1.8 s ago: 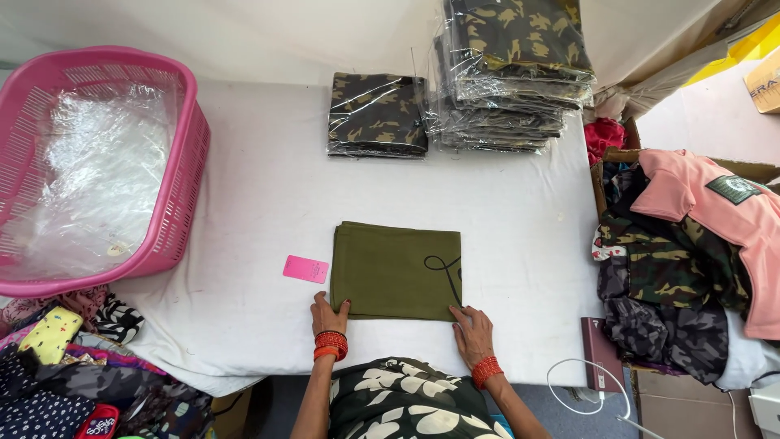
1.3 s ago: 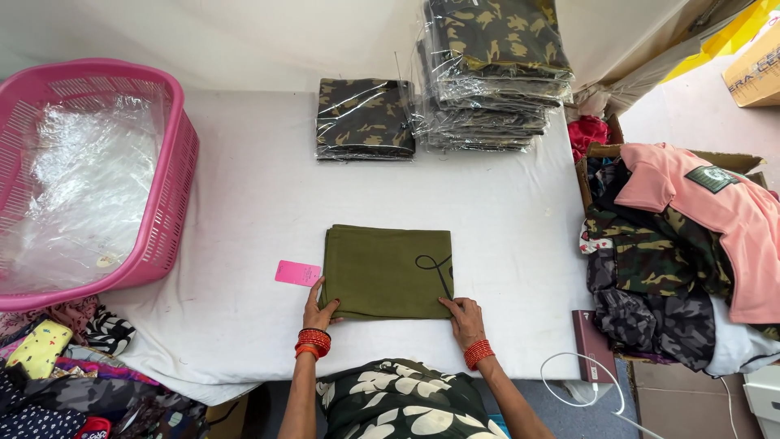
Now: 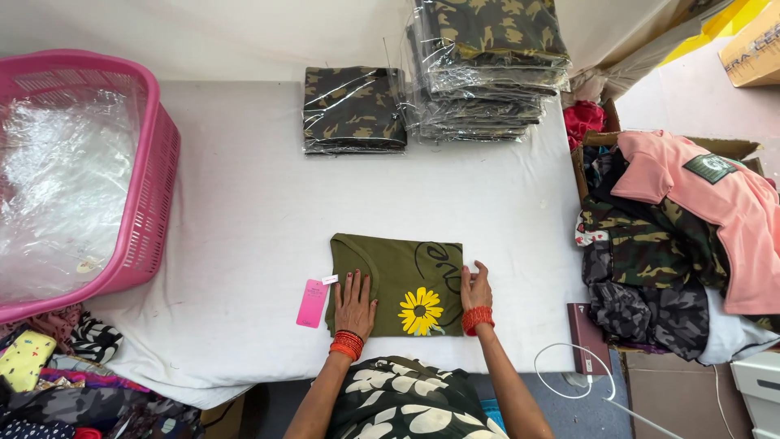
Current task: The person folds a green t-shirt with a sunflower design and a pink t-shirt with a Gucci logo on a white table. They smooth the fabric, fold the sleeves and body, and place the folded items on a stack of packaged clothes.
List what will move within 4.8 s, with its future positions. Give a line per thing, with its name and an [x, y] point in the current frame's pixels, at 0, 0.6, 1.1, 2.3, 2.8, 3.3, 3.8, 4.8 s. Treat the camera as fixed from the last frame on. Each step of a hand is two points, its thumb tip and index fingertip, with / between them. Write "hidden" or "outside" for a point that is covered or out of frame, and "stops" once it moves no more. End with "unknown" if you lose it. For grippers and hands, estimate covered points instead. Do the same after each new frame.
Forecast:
left hand: [375, 299]/[367, 275] [376, 295]/[366, 271] [386, 272]/[376, 245] [384, 308]/[382, 282] [382, 312]/[386, 289] [431, 331]/[445, 320] [437, 360]/[456, 340] [360, 319]/[359, 293]
right hand: [465, 266]/[478, 264] [463, 251]/[470, 250] [412, 276]/[424, 249] [440, 322]/[459, 294] [434, 321]/[451, 289] [446, 299]/[455, 271] [429, 251]/[441, 223] [443, 302]/[458, 275]

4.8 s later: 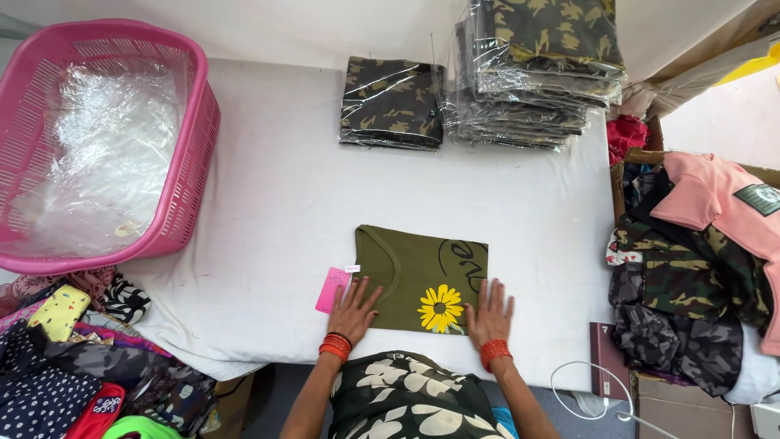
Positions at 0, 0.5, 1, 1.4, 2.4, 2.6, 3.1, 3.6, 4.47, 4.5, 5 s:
pink hang tag: [333, 290] [333, 290] [333, 290] [335, 283] [395, 270] [398, 272] [395, 271] [395, 271] [395, 271] [395, 271] [393, 279]
left hand: [378, 311]/[380, 286] [420, 305]/[415, 274] [422, 303]/[422, 274] [334, 297]/[308, 288] [409, 276]/[398, 257] [388, 276]/[385, 261] [398, 299]/[393, 273] [368, 301]/[356, 276] [372, 294]/[362, 291] [372, 295]/[363, 291] [372, 295]/[368, 287]
right hand: [463, 304]/[482, 279] [428, 304]/[442, 276] [482, 264]/[502, 245] [495, 301]/[510, 280] [493, 302]/[507, 283] [493, 302]/[506, 282] [421, 309]/[437, 276] [473, 308]/[497, 284] [469, 289]/[483, 285] [468, 289]/[481, 285] [464, 288]/[474, 284]

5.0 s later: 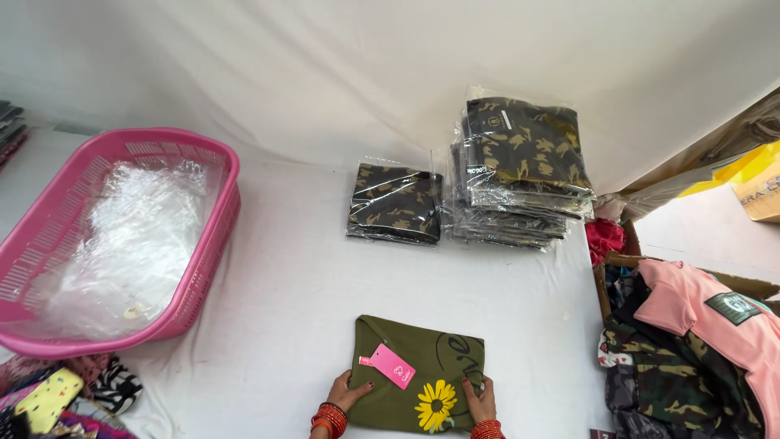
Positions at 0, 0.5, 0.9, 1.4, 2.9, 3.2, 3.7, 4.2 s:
green sunflower t-shirt: [417, 376] [401, 372] [377, 341] [312, 203] [316, 195] stops
pink Gucci t-shirt: [725, 327] [725, 327] [725, 327] [725, 327] [725, 327] [725, 327] [745, 326] [543, 330]
pink hang tag: [392, 366] [379, 354] [356, 325] [296, 182] stops
left hand: [371, 383]/[367, 373] [352, 368]/[356, 358] [331, 348]/[332, 333] [269, 205]/[268, 198] [379, 356]/[370, 337] [385, 381]/[375, 360] [396, 406]/[386, 383] [401, 397]/[390, 372]
right hand: [464, 378]/[475, 374] [469, 373]/[469, 362] [440, 339]/[439, 328] [363, 202]/[366, 190] [590, 310]/[611, 294] [645, 324]/[683, 308] [697, 315]/[719, 307] [464, 339]/[447, 333]

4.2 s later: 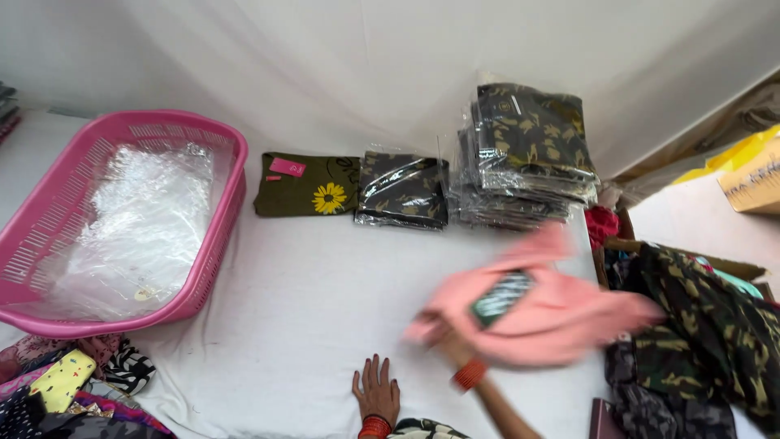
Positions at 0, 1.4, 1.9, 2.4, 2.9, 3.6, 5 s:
pink Gucci t-shirt: [530, 311] [414, 301] [440, 328] [467, 366] [442, 317] [440, 321] [432, 335]
left hand: [395, 381]/[383, 358] [327, 328]/[325, 317] [370, 284]/[373, 272] [365, 280]/[370, 281] [364, 318]/[347, 300] [356, 364]/[359, 358] [368, 267]/[353, 252]
right hand: [455, 323]/[438, 319] [426, 353]/[429, 324] [509, 331]/[508, 328] [545, 315]/[542, 311] [499, 324]/[524, 311] [512, 388]/[526, 374] [421, 315]/[435, 288]

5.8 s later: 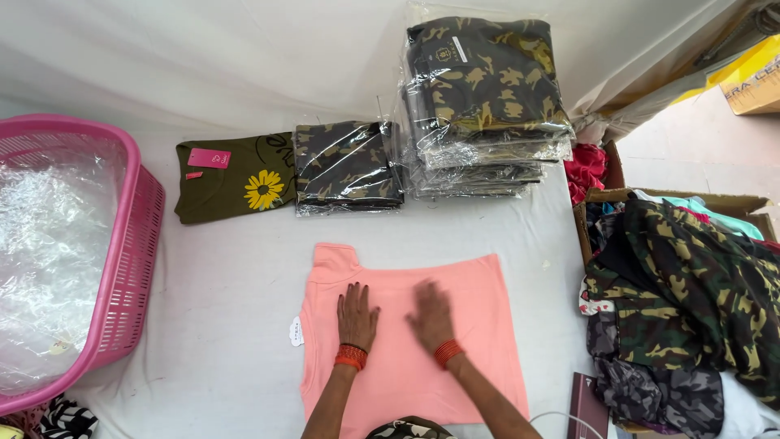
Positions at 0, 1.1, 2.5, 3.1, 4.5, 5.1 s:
pink Gucci t-shirt: [411, 344] [411, 344] [411, 344] [412, 343] [407, 325] [410, 326]
left hand: [378, 307]/[365, 284] [385, 332]/[364, 307] [328, 431]/[322, 401] outside [297, 347]/[293, 343] [313, 380]/[307, 378]
right hand: [406, 313]/[418, 283] [436, 328]/[452, 298] [501, 386]/[533, 369] [503, 428]/[510, 406] [503, 345]/[515, 329] [513, 365]/[523, 360]

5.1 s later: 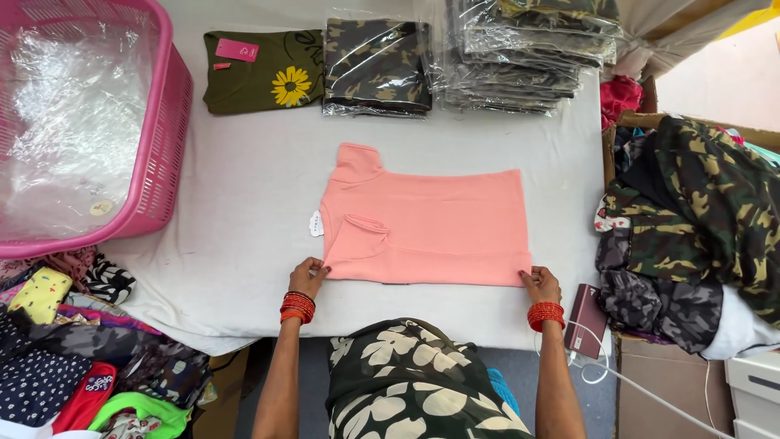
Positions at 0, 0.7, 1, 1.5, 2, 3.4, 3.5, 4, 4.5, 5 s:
pink Gucci t-shirt: [425, 228] [417, 238] [419, 238] [420, 238] [422, 240] [422, 240] [422, 240] [431, 244] [431, 243] [422, 253]
left hand: [329, 268]/[322, 267] [312, 265]/[307, 264] [325, 269]/[313, 271] [327, 270]/[313, 272] [377, 290]/[371, 258] [341, 201]/[350, 173] [338, 193]/[347, 162] [347, 182]/[352, 141] [362, 184]/[352, 171] [344, 243]/[338, 211]
right hand: [520, 272]/[530, 270] [513, 290]/[520, 293] [511, 287]/[520, 290] [517, 272]/[524, 275] [443, 294]/[448, 264] [506, 213]/[508, 187] [513, 208]/[508, 182] [508, 210]/[509, 193] [513, 205]/[516, 199] [512, 246]/[513, 239]

